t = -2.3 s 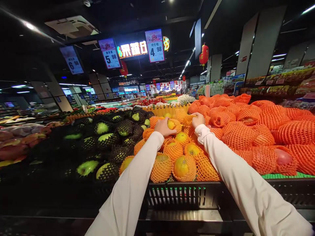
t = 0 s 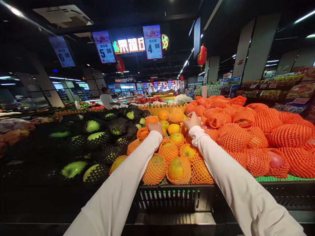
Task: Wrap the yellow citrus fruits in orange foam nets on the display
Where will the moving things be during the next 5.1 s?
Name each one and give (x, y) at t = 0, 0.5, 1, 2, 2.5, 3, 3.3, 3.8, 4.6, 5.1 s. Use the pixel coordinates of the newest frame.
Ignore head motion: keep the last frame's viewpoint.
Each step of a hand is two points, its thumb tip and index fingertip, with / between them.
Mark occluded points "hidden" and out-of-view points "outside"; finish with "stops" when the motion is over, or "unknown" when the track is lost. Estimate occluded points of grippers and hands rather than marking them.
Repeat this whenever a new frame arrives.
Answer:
yellow citrus fruit: (173, 129) (169, 126) (160, 116) (170, 117) (171, 125) (173, 126) (174, 125) (174, 125) (173, 125) (172, 118)
orange foam net: (184, 125) (178, 120) (175, 117) (172, 117) (172, 125) (174, 125) (174, 125) (174, 124) (174, 124) (172, 117)
left hand: (164, 137)/(157, 125) (172, 120)/(166, 124) (153, 112)/(163, 115) (172, 127)/(169, 108) (172, 134)/(172, 112) (172, 126)/(171, 119) (177, 122)/(169, 123) (178, 125)/(168, 123) (176, 124)/(170, 123) (166, 112)/(162, 115)
right hand: (184, 122)/(187, 117) (178, 115)/(183, 109) (178, 117)/(175, 106) (177, 122)/(174, 116) (176, 128)/(172, 117) (176, 126)/(180, 120) (174, 126)/(177, 120) (175, 126)/(176, 119) (174, 131)/(176, 118) (172, 123)/(177, 114)

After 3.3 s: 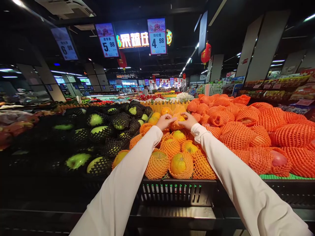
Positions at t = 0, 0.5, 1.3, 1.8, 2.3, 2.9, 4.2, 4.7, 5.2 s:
yellow citrus fruit: (177, 122) (177, 122) (176, 121) (176, 115) (179, 113) (181, 110) (175, 115) (143, 115) (151, 117)
orange foam net: (177, 121) (177, 120) (177, 120) (175, 113) (179, 113) (181, 113) (175, 116) (143, 116) (152, 117)
left hand: (180, 118)/(172, 119) (181, 121)/(171, 120) (179, 121)/(173, 119) (170, 108)/(165, 111) (179, 117)/(174, 116) (179, 115)/(173, 113) (176, 109)/(178, 115) (153, 115)/(132, 116) (157, 120)/(142, 112)

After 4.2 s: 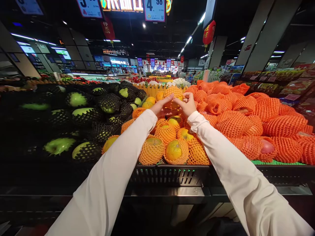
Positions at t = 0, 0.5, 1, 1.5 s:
yellow citrus fruit: (173, 100) (135, 97) (145, 100) (148, 102)
orange foam net: (173, 100) (135, 99) (146, 100) (150, 103)
left hand: (175, 93)/(175, 99) (147, 99)/(123, 98) (152, 105)/(135, 95) unknown
right hand: (172, 97)/(182, 95) (172, 105)/(179, 97) (172, 104)/(179, 97) (172, 104)/(177, 100)

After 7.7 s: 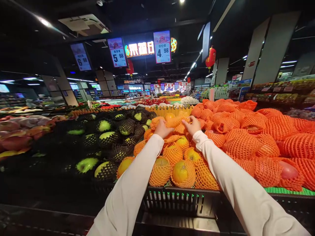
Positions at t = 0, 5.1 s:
yellow citrus fruit: (179, 128) (180, 119)
orange foam net: (177, 123) (185, 123)
left hand: (172, 130)/(167, 123) (174, 118)/(174, 118)

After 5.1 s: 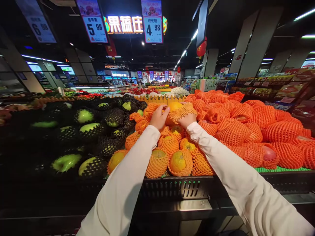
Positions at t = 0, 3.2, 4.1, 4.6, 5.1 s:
yellow citrus fruit: (175, 109) (169, 110) (166, 107) (162, 107) (159, 106)
orange foam net: (181, 113) (170, 112) (166, 107) (162, 107) (159, 106)
left hand: (169, 108)/(170, 108) (160, 102)/(168, 108) (160, 101)/(166, 104) unknown

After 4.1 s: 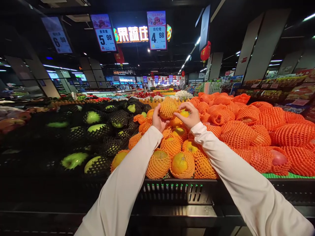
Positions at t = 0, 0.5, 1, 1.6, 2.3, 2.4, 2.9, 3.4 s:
yellow citrus fruit: (168, 109) (165, 108) (162, 108) (160, 107) (161, 106) (159, 106) (175, 125) (170, 124)
orange foam net: (168, 109) (165, 108) (162, 108) (160, 107) (161, 106) (159, 106) (176, 126) (170, 124)
citrus fruit partly in orange net: (184, 115) (184, 115) (184, 115) (184, 115) (180, 110) (180, 110) (198, 95) (177, 105)
right hand: (172, 113)/(177, 112) (175, 120)/(176, 109) (179, 119)/(177, 119) (172, 120)/(173, 120) (175, 127)/(175, 119) (177, 126)/(178, 118) (199, 96)/(196, 100) (176, 114)/(180, 105)

